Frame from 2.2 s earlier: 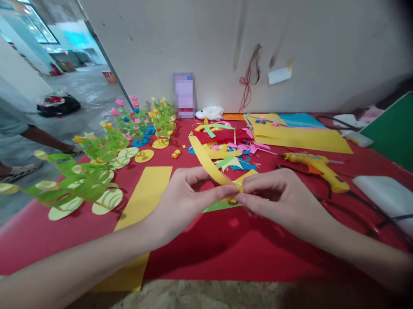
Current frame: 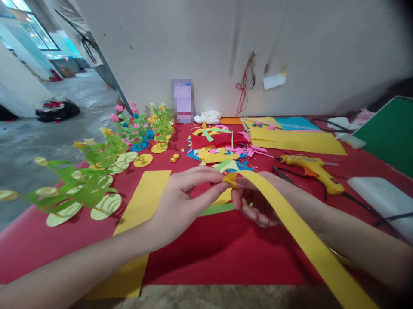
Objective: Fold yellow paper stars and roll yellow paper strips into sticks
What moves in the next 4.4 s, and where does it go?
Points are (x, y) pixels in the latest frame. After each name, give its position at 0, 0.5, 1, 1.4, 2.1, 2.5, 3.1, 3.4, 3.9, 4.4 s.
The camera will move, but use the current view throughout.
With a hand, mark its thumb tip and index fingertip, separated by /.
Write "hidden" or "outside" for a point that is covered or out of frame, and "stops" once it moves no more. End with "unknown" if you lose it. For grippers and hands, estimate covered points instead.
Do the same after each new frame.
yellow paper strip folded into a star: (240, 176) (236, 171) (234, 173) (235, 177) (235, 178) (232, 176) (223, 193) (227, 175) (223, 178) (225, 182)
left hand: (226, 188)/(233, 186) (232, 189)/(232, 190) (229, 183)/(230, 185) (232, 190)/(227, 199) (226, 189)/(226, 207) (222, 182)/(225, 197) (221, 182)/(225, 195) (223, 186)/(231, 186) (227, 185)/(224, 188) (233, 190)/(233, 195)
right hand: (233, 181)/(240, 207) (237, 183)/(237, 187) (236, 178)/(237, 185) (235, 181)/(239, 188) (233, 186)/(235, 191) (242, 185)/(232, 184) (239, 190)/(232, 191) (236, 191)/(234, 194) (234, 195)/(230, 197) (233, 201)/(248, 223)

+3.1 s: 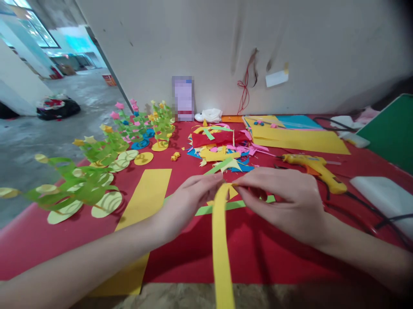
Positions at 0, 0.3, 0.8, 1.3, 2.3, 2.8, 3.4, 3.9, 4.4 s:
yellow paper strip folded into a star: (224, 192) (229, 173) (224, 177) (227, 180) (228, 188) (234, 199) (237, 183) stops
left hand: (222, 181)/(227, 194) (224, 185)/(232, 185) (228, 184)/(225, 187) (234, 189)/(235, 194) (233, 192)/(237, 188) (227, 200)/(247, 192) (227, 187)/(237, 187) (235, 193)/(228, 199) (230, 194)/(231, 214)
right hand: (241, 189)/(234, 190) (238, 190)/(236, 193) (236, 194)/(231, 196) (234, 200)/(250, 223) (234, 201)/(239, 225) (238, 195)/(245, 219) (238, 182)/(247, 206) (237, 183)/(234, 201) (237, 189)/(222, 194)

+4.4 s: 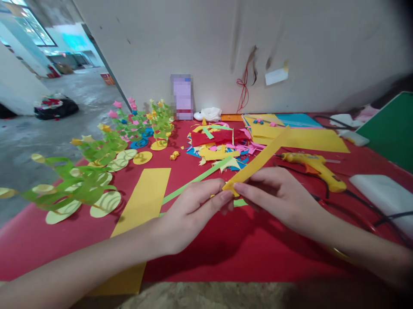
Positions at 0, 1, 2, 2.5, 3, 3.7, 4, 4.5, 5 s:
yellow paper strip folded into a star: (237, 180) (234, 178) (224, 177) (226, 176) (226, 175) (228, 177) (228, 178) (228, 178) (243, 191)
left hand: (230, 193)/(230, 213) (225, 182)/(219, 212) (225, 185)/(236, 180) (228, 183)/(229, 181) (228, 182)/(229, 186) (231, 185)/(231, 193) (233, 186)/(231, 191) (233, 186)/(232, 190) (230, 197)/(241, 190)
right hand: (236, 187)/(221, 193) (244, 187)/(235, 190) (240, 186)/(236, 185) (236, 189)/(233, 195) (234, 189)/(229, 196) (236, 191)/(246, 215) (235, 193)/(244, 218) (233, 191)/(233, 207) (242, 183)/(260, 200)

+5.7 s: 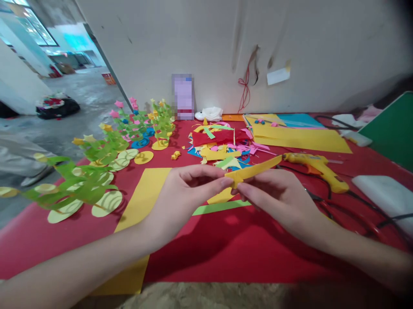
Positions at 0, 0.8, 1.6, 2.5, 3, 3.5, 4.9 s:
yellow paper strip folded into a star: (239, 176) (242, 189) (241, 193) (236, 201) (242, 190) (233, 182) (233, 182)
left hand: (230, 181)/(228, 181) (232, 194)/(235, 217) (238, 201)/(236, 224) (231, 201)/(218, 222) (227, 187)/(238, 197) (231, 188)/(236, 190) (228, 183)/(232, 190)
right hand: (239, 187)/(234, 198) (241, 196)/(237, 214) (240, 198)/(238, 217) (249, 202)/(239, 206) (253, 199)/(254, 205) (241, 190)/(243, 195) (247, 189)/(246, 184)

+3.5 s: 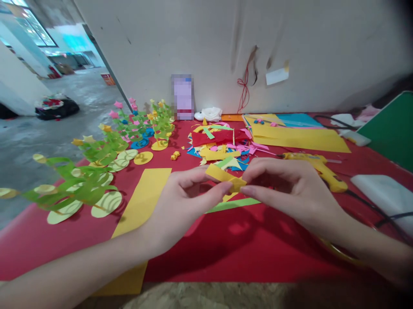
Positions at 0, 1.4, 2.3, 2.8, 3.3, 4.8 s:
yellow paper strip folded into a star: (232, 182) (232, 182) (238, 181) (250, 211) (240, 192) (239, 182)
left hand: (231, 188)/(236, 190) (227, 183)/(231, 190) (227, 186)/(238, 187) (243, 204)/(239, 227) (234, 193)/(229, 211) (231, 188)/(239, 188)
right hand: (241, 190)/(242, 194) (246, 189)/(245, 184) (247, 186)/(249, 202) (242, 202)/(255, 221) (245, 196)/(246, 210) (247, 176)/(250, 194)

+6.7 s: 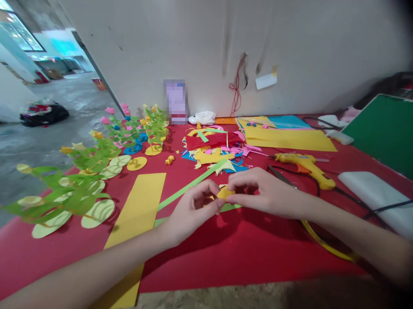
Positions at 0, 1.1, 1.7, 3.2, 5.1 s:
yellow paper strip folded into a star: (225, 194) (226, 199) (212, 168) (211, 168) (213, 176)
yellow-handled scissors: (301, 199) (306, 203) (332, 195) (252, 206) (284, 198)
left hand: (226, 199)/(220, 203) (226, 202)/(217, 216) (208, 174)/(202, 198) (208, 177)/(221, 185) (211, 178)/(214, 201)
right hand: (228, 199)/(234, 207) (318, 217)/(305, 191) (303, 200)/(289, 186) (257, 226)/(253, 190) (280, 204)/(266, 180)

